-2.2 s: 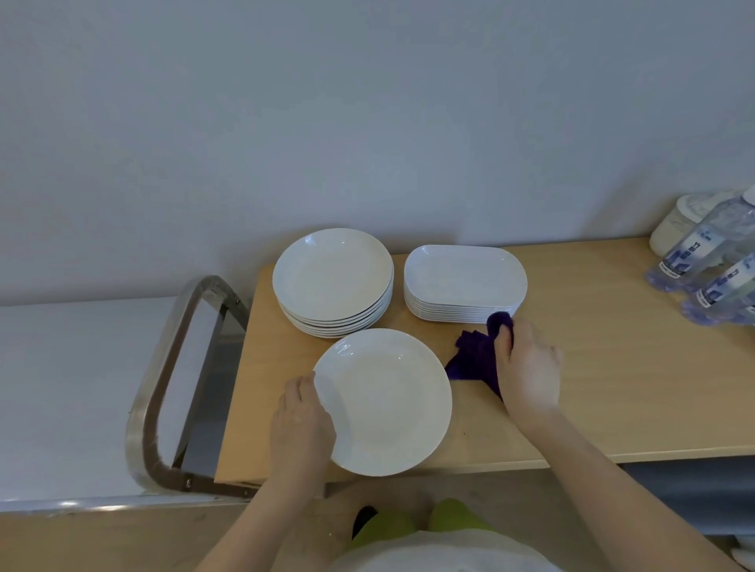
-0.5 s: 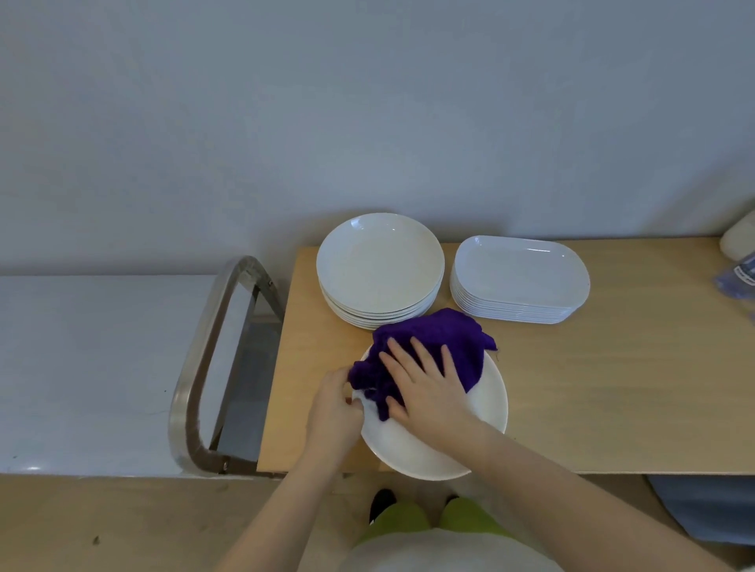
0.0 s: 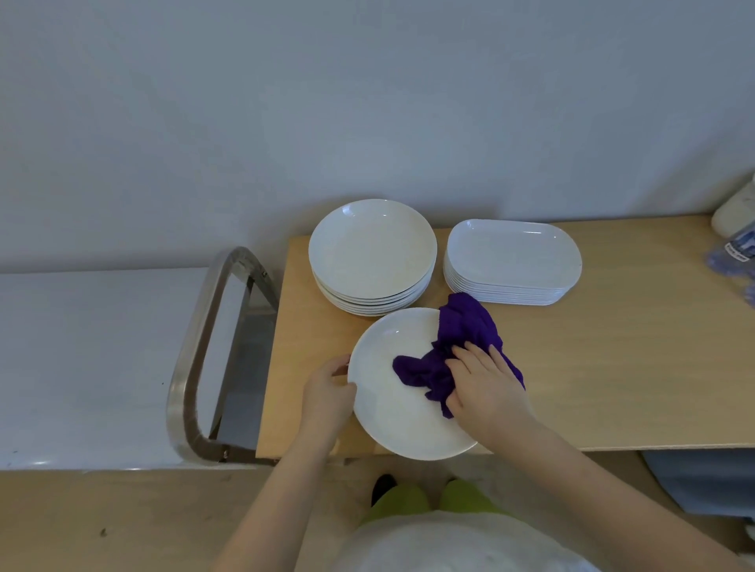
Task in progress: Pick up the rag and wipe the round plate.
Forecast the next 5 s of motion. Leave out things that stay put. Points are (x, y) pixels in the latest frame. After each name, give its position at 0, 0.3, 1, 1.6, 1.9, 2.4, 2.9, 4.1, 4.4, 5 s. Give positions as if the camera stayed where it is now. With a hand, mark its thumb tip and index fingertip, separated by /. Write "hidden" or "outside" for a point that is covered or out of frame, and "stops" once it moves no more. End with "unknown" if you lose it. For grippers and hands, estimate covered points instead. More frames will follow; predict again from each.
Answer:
purple rag: (458, 351) (439, 342) (429, 365) (455, 328) (423, 326) (435, 327) (442, 331) (443, 334) (434, 322) (472, 337)
left hand: (366, 376)/(355, 351) (352, 378)/(354, 355) (350, 365)/(349, 340) stops
right hand: (450, 380)/(443, 353) (392, 362)/(398, 324) (393, 433)/(385, 428) (447, 370)/(443, 330) (395, 359)/(387, 321) (413, 359)/(414, 321) (410, 359)/(423, 317) (442, 380)/(433, 346) (427, 353)/(417, 320) (499, 377)/(479, 358)

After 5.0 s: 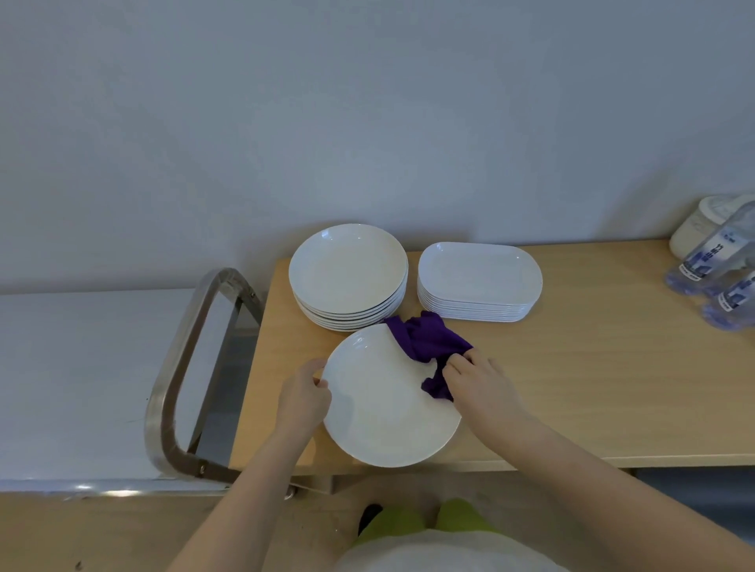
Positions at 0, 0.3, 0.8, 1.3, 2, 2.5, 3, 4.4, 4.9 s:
purple rag: (433, 347) (478, 338) (488, 353) (486, 369) stops
round white plate: (348, 269) (348, 269) (348, 269) (348, 269) (347, 270) (349, 259) (373, 311) (389, 394) (392, 394)
left hand: (323, 378)/(327, 356) (323, 375)/(328, 354) (354, 381)/(365, 346) (312, 290)/(294, 286) (295, 285)/(289, 280) (292, 271)/(283, 267) (311, 328)/(304, 328) (335, 408)/(318, 402) (333, 394)/(318, 375)
right hand: (464, 387)/(446, 370) (506, 358)/(496, 348) (475, 371)/(479, 361) (402, 278)/(413, 277) (404, 285)/(412, 265) (411, 261)/(418, 256) (438, 315)/(444, 298) (451, 385)/(461, 368) (488, 349)/(506, 330)

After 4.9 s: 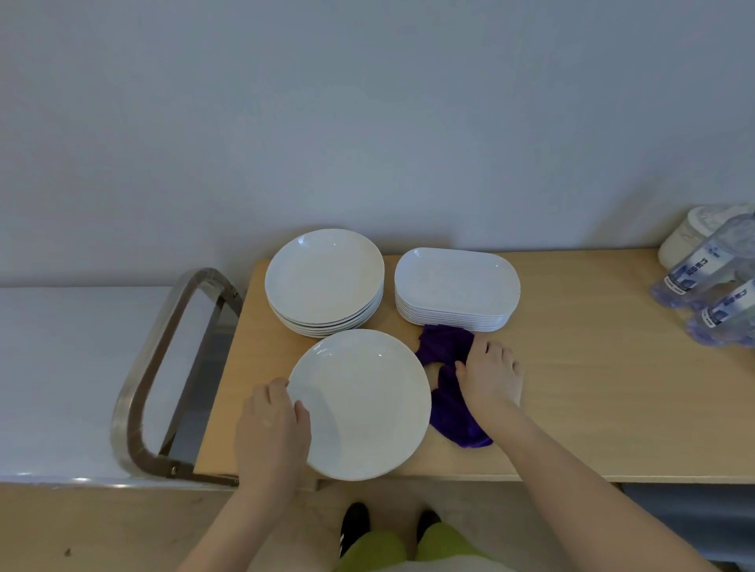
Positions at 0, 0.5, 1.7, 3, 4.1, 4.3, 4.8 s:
purple rag: (454, 384) (459, 369) (385, 370) (366, 381) (372, 365) (358, 363) (375, 354)
left hand: (297, 404)/(284, 383) (311, 393)/(303, 361) (296, 393)/(299, 363) (295, 391)/(300, 365) (302, 389)/(299, 364) (296, 389)/(297, 364) (294, 390)/(298, 363)
right hand: (461, 359)/(481, 340) (453, 318)/(452, 314) (326, 382)/(345, 344) (307, 401)/(314, 375) (336, 388)/(367, 348) (319, 395)/(339, 354) (375, 377)/(387, 336)

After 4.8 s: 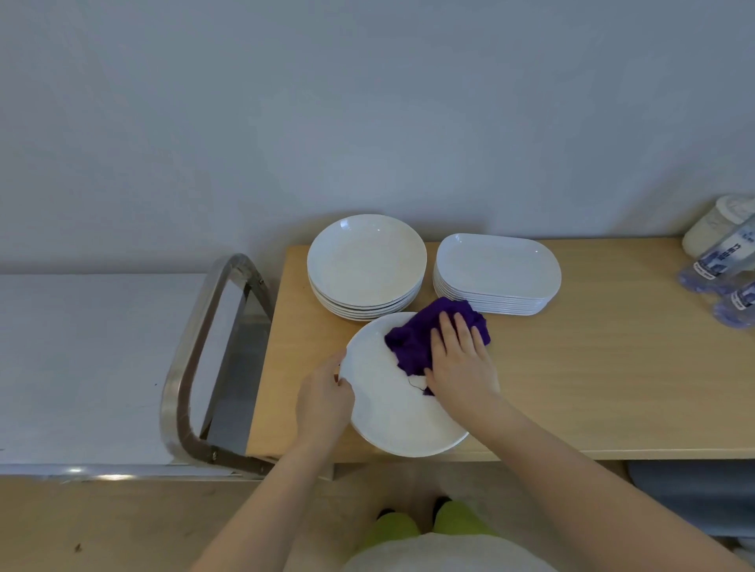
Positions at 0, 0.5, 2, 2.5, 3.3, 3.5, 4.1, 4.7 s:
purple rag: (431, 335) (427, 334) (452, 387) (472, 356) (500, 364) stops
left hand: (345, 372)/(346, 346) (346, 374)/(346, 348) (342, 376)/(348, 348) (343, 376)/(347, 348) (336, 290)/(326, 275) (337, 274)/(315, 269) (317, 272)/(299, 270) (311, 275)/(299, 272)
right hand: (424, 360)/(434, 319) (410, 356)/(406, 325) (440, 466)/(443, 448) (495, 359)/(474, 345) (473, 278)/(462, 275) (426, 257)/(422, 245) (415, 253)/(421, 240) (417, 254)/(421, 236)

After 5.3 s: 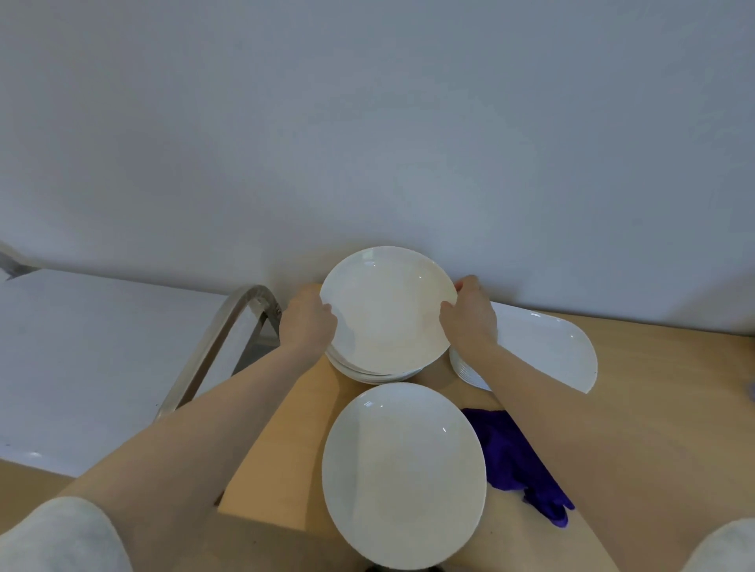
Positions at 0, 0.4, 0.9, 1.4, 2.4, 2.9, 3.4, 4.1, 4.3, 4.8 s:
purple rag: (516, 462) (516, 462) (516, 462) (516, 462) (543, 459) (519, 436) (525, 395) (407, 432) stops
round white plate: (388, 310) (415, 352) (411, 446) (404, 476) stops
left hand: (323, 304)/(316, 302) (341, 338)/(332, 335) (333, 434)/(327, 441) (329, 457)/(323, 459) (329, 443)/(322, 436) (327, 448)/(328, 442) (330, 448)/(328, 436) (335, 444)/(331, 440) (333, 447)/(334, 442) (330, 446)/(328, 454)
right hand: (450, 304)/(456, 293) (483, 352)/(489, 336) (492, 430)/(496, 413) (482, 465)/(484, 449) (495, 449)/(502, 413) (551, 434)/(549, 436) (576, 356)/(559, 375) (372, 452)/(395, 416) (374, 467)/(381, 427) (393, 435)/(428, 389)

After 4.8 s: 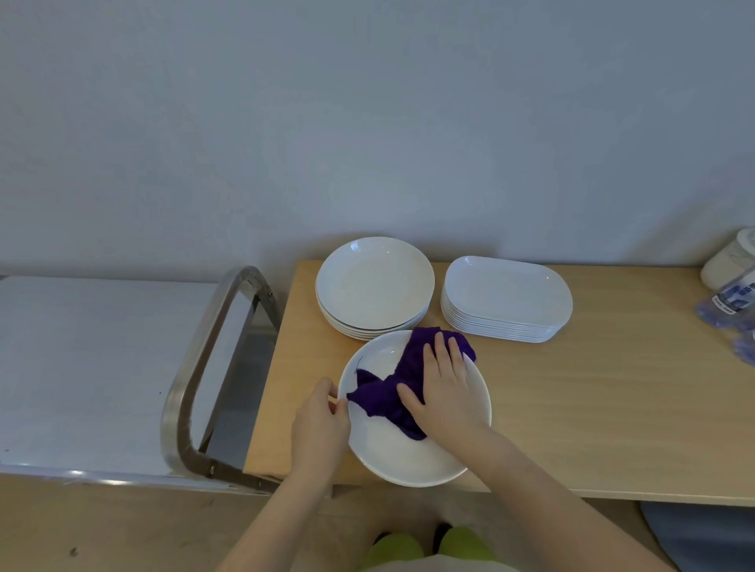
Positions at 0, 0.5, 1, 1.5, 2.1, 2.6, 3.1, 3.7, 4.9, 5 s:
purple rag: (409, 380) (391, 370) (422, 388) (396, 376) (418, 393) (436, 414) (410, 394) (439, 388) (448, 388) (452, 396)
left hand: (343, 395)/(343, 401) (342, 396)/(341, 398) (345, 397)/(343, 398) (346, 396)/(343, 398) (346, 396)/(341, 396) (346, 397)/(342, 395) (339, 392)/(341, 391) (339, 394)/(345, 367) stops
right hand: (400, 377)/(427, 336) (370, 383)/(384, 341) (409, 385)/(437, 354) (390, 378)/(396, 340) (406, 389)/(423, 345) (416, 454)/(441, 404) (350, 437)/(376, 403) (445, 439)/(444, 404) (459, 463)/(456, 439) (455, 451)/(454, 422)

